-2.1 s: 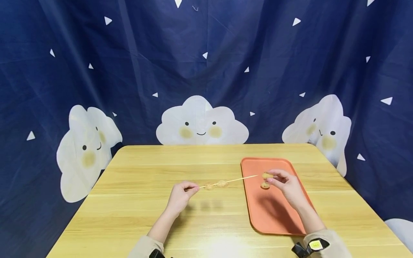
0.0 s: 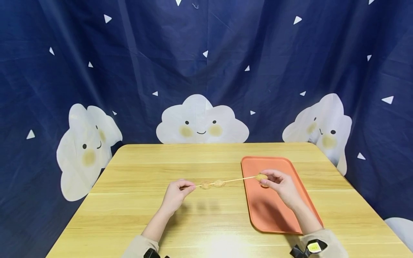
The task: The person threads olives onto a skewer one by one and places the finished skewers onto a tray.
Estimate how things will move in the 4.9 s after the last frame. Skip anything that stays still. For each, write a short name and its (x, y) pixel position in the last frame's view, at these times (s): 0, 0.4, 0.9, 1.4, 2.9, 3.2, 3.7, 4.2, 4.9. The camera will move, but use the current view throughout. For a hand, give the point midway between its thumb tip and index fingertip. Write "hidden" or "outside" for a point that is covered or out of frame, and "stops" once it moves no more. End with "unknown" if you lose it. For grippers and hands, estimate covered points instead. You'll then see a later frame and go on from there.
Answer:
yellow-green olive: (261, 177) (261, 177) (261, 178) (259, 179) (254, 177) (254, 176) (254, 177) (250, 177) (245, 178)
right hand: (260, 178) (261, 178) (260, 180) (257, 180) (252, 179) (254, 178) (254, 179) (250, 180) (245, 181)

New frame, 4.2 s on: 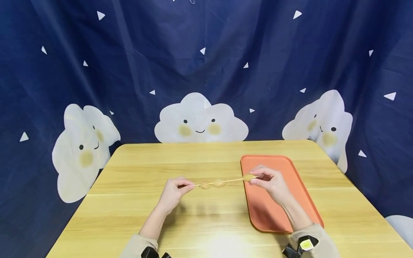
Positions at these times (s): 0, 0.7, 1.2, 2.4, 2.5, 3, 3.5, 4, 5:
wooden skewer with olives: (219, 183) (220, 183) (221, 183) (222, 184) (222, 184) (224, 184) (230, 180) (230, 180) (222, 182)
yellow-green olive: (249, 177) (244, 179) (242, 179) (239, 180) (239, 181) (239, 180) (244, 176) (245, 176) (236, 178)
left hand: (193, 188) (194, 188) (195, 188) (196, 189) (196, 189) (198, 189) (205, 186) (206, 185) (198, 188)
right hand: (249, 180) (244, 181) (242, 181) (238, 181) (238, 181) (239, 181) (245, 178) (249, 176) (269, 177)

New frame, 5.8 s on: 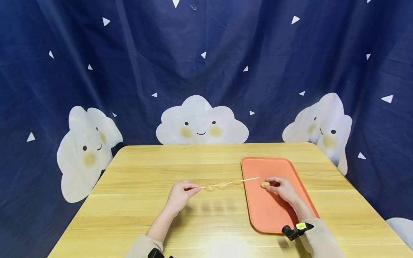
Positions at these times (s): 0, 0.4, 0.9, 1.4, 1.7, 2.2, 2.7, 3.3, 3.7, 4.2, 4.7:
yellow-green olive: (265, 185) (264, 184) (265, 182) (263, 179) (259, 180) (258, 180) (257, 180) (256, 182) (254, 182) (251, 182) (250, 182)
right hand: (265, 185) (264, 184) (265, 182) (262, 181) (258, 181) (256, 181) (256, 181) (254, 183) (254, 183) (250, 183) (250, 183)

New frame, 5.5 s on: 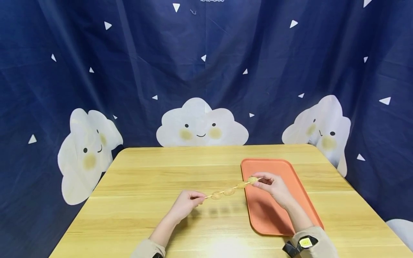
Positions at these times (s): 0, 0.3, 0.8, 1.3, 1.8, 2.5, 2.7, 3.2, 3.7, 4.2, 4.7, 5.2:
wooden skewer with olives: (229, 191) (232, 193) (237, 199) (243, 197) (244, 192) (246, 187) (250, 183) (261, 182) (266, 182) (266, 186) stops
yellow-green olive: (241, 185) (243, 185) (247, 188) (249, 184) (248, 179) (248, 174) (251, 171) (261, 170) (265, 170) (265, 176) stops
yellow-green olive: (252, 180) (254, 178) (256, 178) (254, 173) (251, 169) (250, 164) (252, 161) (261, 161) (264, 162) (263, 168) stops
left hand: (205, 200) (209, 207) (219, 221) (230, 227) (235, 219) (243, 212) (249, 208) (263, 206) (268, 205) (272, 206) stops
right hand: (252, 181) (253, 180) (256, 180) (256, 174) (270, 180) (306, 199) (316, 208) (320, 221) stops

